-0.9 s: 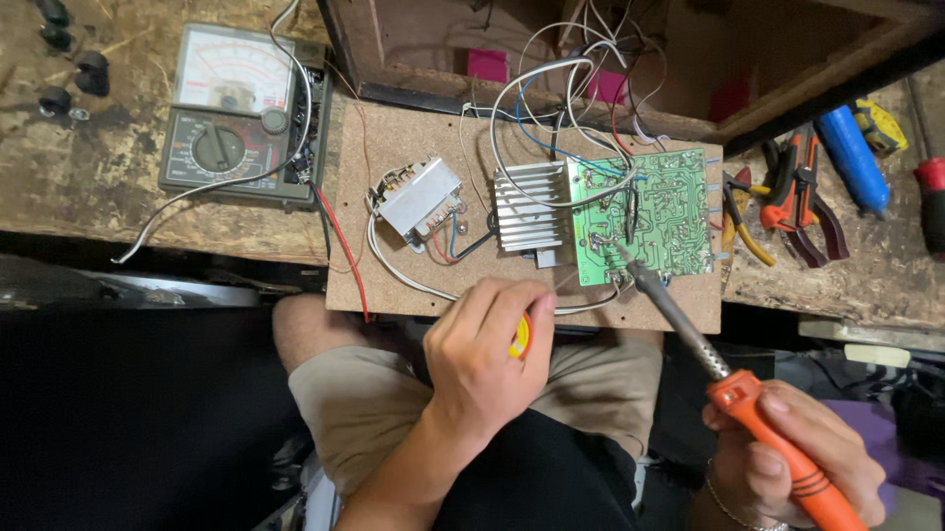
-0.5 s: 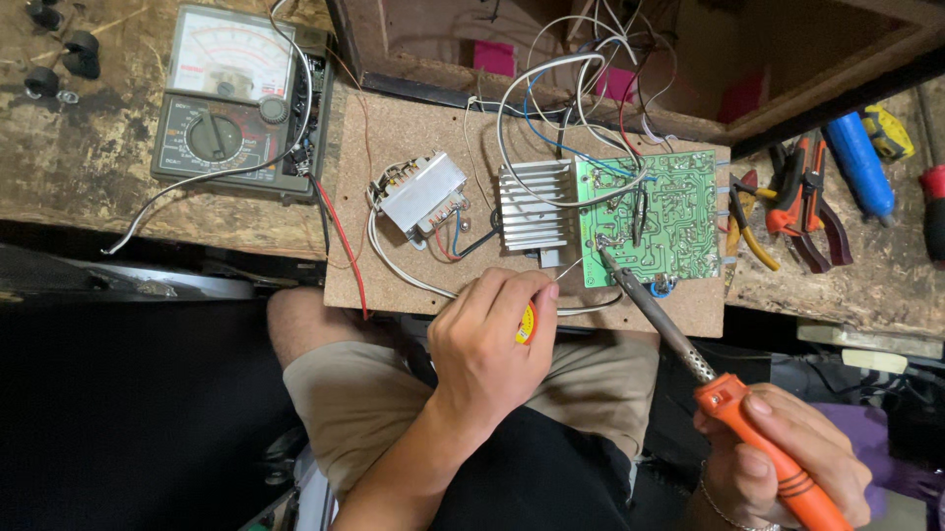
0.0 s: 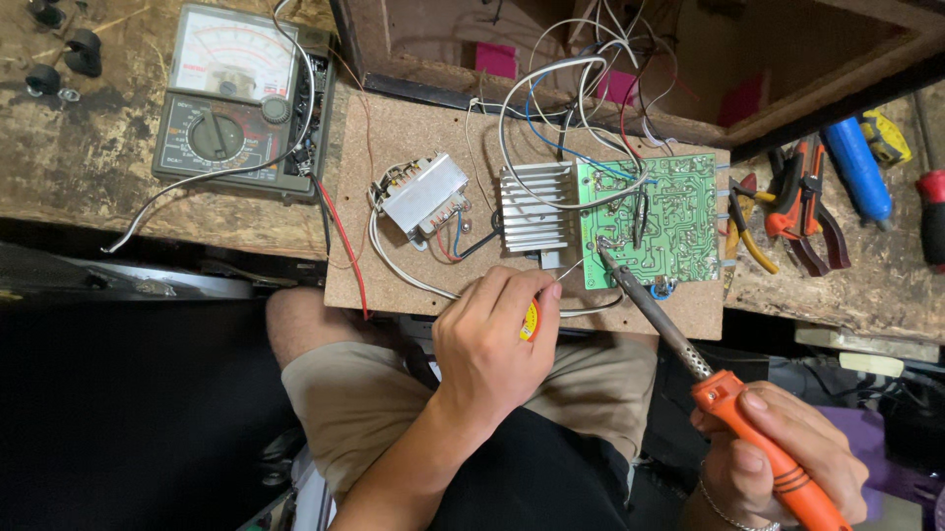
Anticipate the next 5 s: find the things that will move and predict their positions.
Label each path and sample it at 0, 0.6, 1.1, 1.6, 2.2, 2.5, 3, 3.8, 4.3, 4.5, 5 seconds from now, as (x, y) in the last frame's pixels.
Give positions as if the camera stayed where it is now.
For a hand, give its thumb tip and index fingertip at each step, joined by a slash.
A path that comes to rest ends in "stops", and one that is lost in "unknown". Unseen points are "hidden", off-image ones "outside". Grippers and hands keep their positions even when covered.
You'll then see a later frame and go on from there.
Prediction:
orange-handled soldering iron: (718, 394) (719, 389) (716, 385) (719, 387) (722, 394) (720, 393) (732, 398) (733, 391) (734, 383) (731, 380) (744, 392)
right hand: (756, 451)/(755, 404) (754, 448)/(755, 400) (752, 443)/(753, 397) (756, 445)/(758, 397) (759, 448)/(758, 402) (758, 445)/(756, 399) (774, 457)/(772, 408) (776, 456)/(780, 407) (776, 441)/(778, 388) (773, 439)/(774, 387) (795, 452)/(789, 400)

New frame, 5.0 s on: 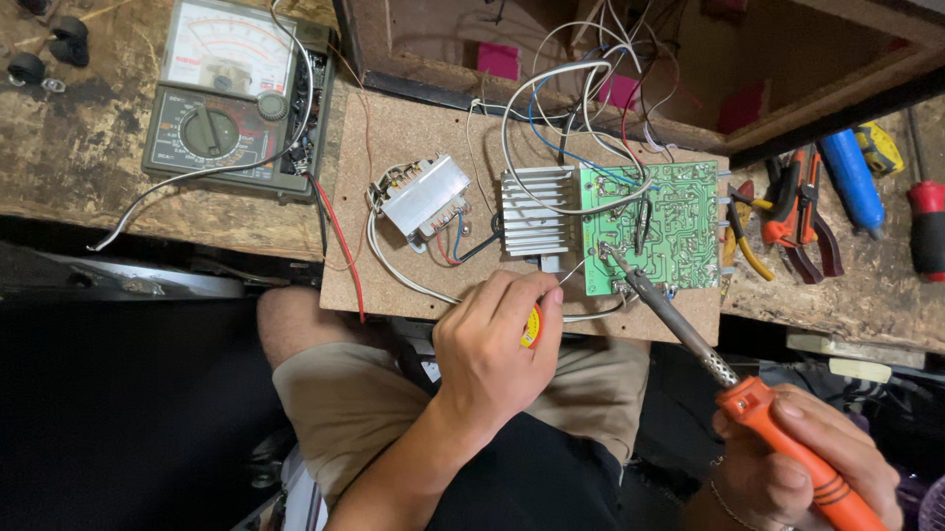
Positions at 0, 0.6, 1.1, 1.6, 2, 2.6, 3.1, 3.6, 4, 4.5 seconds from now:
orange-handled soldering iron: (746, 401) (738, 397) (743, 391) (740, 396) (801, 369) (785, 351) (783, 351) (796, 357) (806, 362) (779, 352)
yellow spool of solder wire: (532, 327) (531, 328) (531, 326) (529, 326) (533, 324) (536, 324) (541, 321) (542, 321) (537, 319) (545, 310)
left hand: (548, 287)/(555, 287) (549, 288)/(553, 288) (547, 288)/(552, 290) (546, 288)/(550, 288) (549, 288)/(554, 288) (552, 287)/(556, 289) (554, 284)/(560, 287) (556, 284)/(562, 287) (554, 283)/(558, 280) (559, 272)/(568, 269)
right hand: (798, 462)/(790, 409) (785, 453)/(780, 399) (799, 445)/(784, 387) (797, 454)/(788, 398) (888, 437)/(857, 377) (856, 398)/(840, 348) (856, 400)/(840, 347) (881, 413)/(854, 356) (900, 422)/(860, 369) (847, 408)/(820, 342)

